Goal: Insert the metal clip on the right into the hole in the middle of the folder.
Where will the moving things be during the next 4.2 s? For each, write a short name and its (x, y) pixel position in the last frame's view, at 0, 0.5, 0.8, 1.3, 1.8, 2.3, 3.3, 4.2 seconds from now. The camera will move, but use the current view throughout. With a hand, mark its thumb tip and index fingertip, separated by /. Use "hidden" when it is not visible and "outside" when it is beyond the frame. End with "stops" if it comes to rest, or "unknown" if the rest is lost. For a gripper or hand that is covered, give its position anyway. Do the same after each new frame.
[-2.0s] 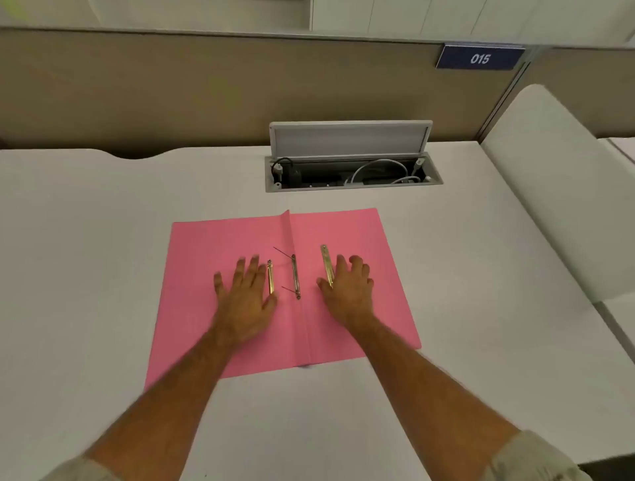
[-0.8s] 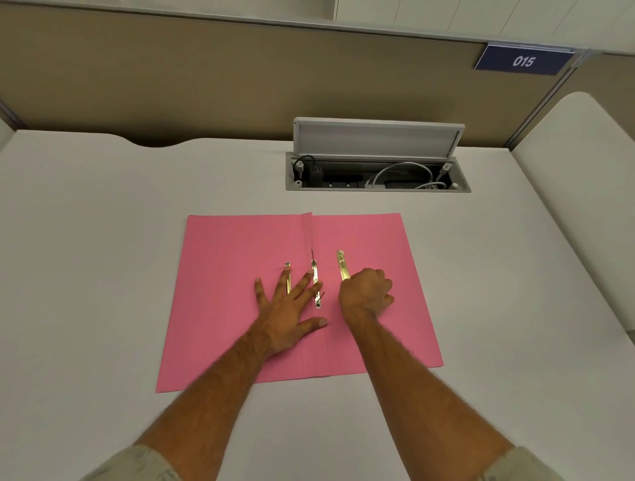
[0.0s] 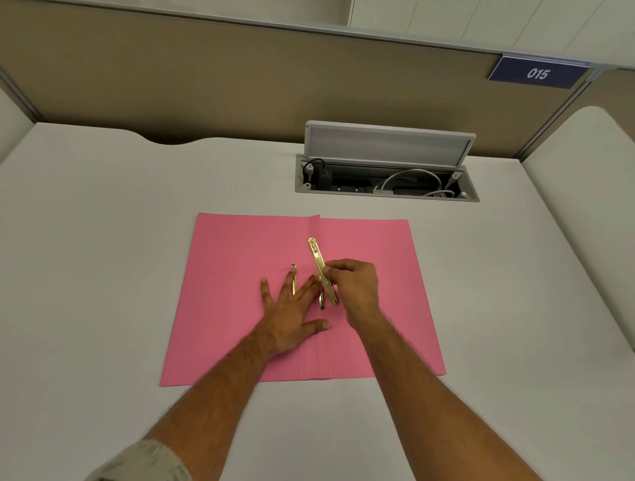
gold metal clip bar: (323, 271) (326, 276) (322, 277) (321, 282) (323, 283) (321, 282) (321, 286) (322, 288)
right hand: (329, 273)/(324, 268) (330, 277)/(325, 274) (326, 278)/(323, 275) (325, 283)/(322, 280) (326, 284)/(322, 281) (327, 286)/(320, 283) (318, 263)/(317, 256) (318, 260)/(320, 258)

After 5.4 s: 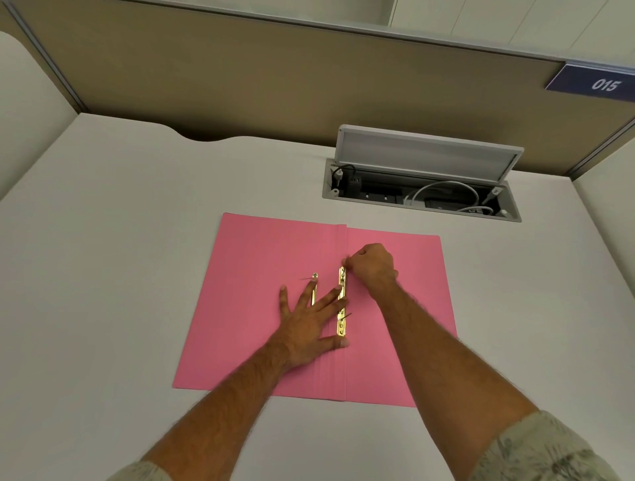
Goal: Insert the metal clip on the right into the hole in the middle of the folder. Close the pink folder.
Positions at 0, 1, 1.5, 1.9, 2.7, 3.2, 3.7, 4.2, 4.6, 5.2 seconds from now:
left hand: (350, 339)/(346, 293) (333, 321)/(346, 292) (332, 318)/(345, 292) (331, 318)/(346, 292) (330, 319)/(341, 286) (333, 321)/(329, 277) (260, 291)/(213, 269) (235, 285)/(196, 288) (238, 287)/(201, 287) (234, 291)/(199, 288)
right hand: (339, 259)/(349, 262) (352, 329)/(342, 324) (349, 330)/(340, 337) (348, 335)/(340, 340) (338, 347)/(351, 287) (341, 363)/(350, 285) (339, 357)/(354, 276) (338, 369)/(354, 284) stops

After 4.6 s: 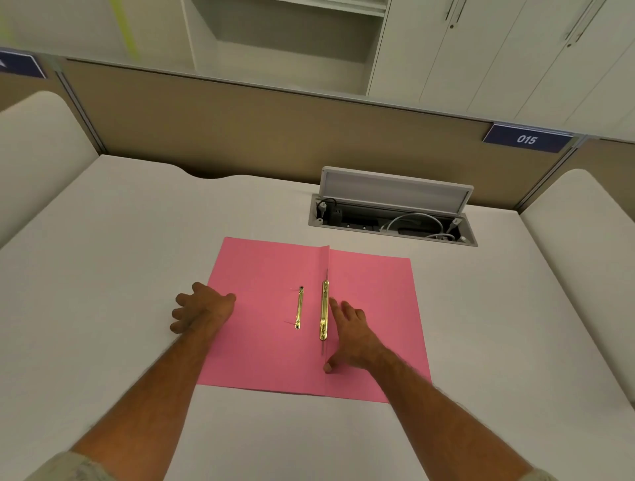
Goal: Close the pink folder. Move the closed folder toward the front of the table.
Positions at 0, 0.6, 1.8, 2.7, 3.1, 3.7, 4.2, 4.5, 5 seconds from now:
pink paper folder: (314, 316) (314, 316) (323, 314) (378, 320) (373, 321) (368, 326) (367, 328) (369, 329) (366, 306)
left hand: (234, 298)/(200, 299) (230, 301)/(198, 299) (249, 249)/(254, 263) (426, 275)/(407, 273) (421, 298)/(400, 283) (362, 319)/(342, 299) (346, 323)/(321, 303) (337, 321)/(326, 310) (332, 303)/(329, 285)
right hand: (321, 368)/(334, 294) (322, 368)/(335, 294) (326, 331)/(357, 276) (429, 262)/(431, 254) (428, 288)/(428, 285) (402, 320)/(427, 305) (393, 338)/(419, 316) (395, 338)/(421, 317) (395, 310)/(424, 308)

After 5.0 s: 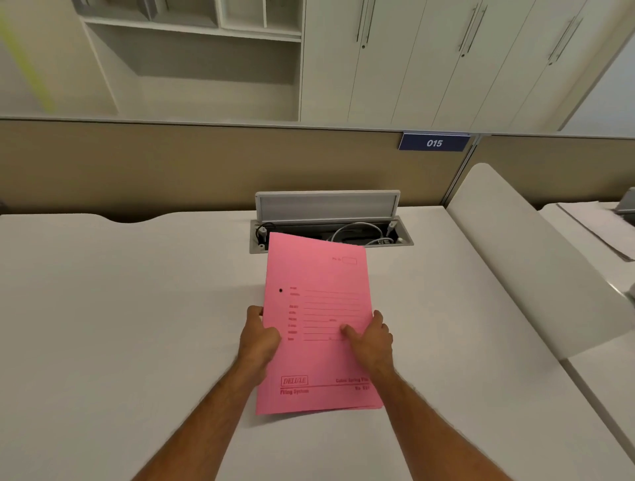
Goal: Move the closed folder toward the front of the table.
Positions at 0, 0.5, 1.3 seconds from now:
pink paper folder: (317, 324) (252, 302) (198, 262)
left hand: (278, 331)/(272, 313) (207, 318)/(198, 301) (157, 266)/(146, 250)
right hand: (342, 324)/(371, 315) (295, 310)/(307, 279) (238, 263)/(244, 248)

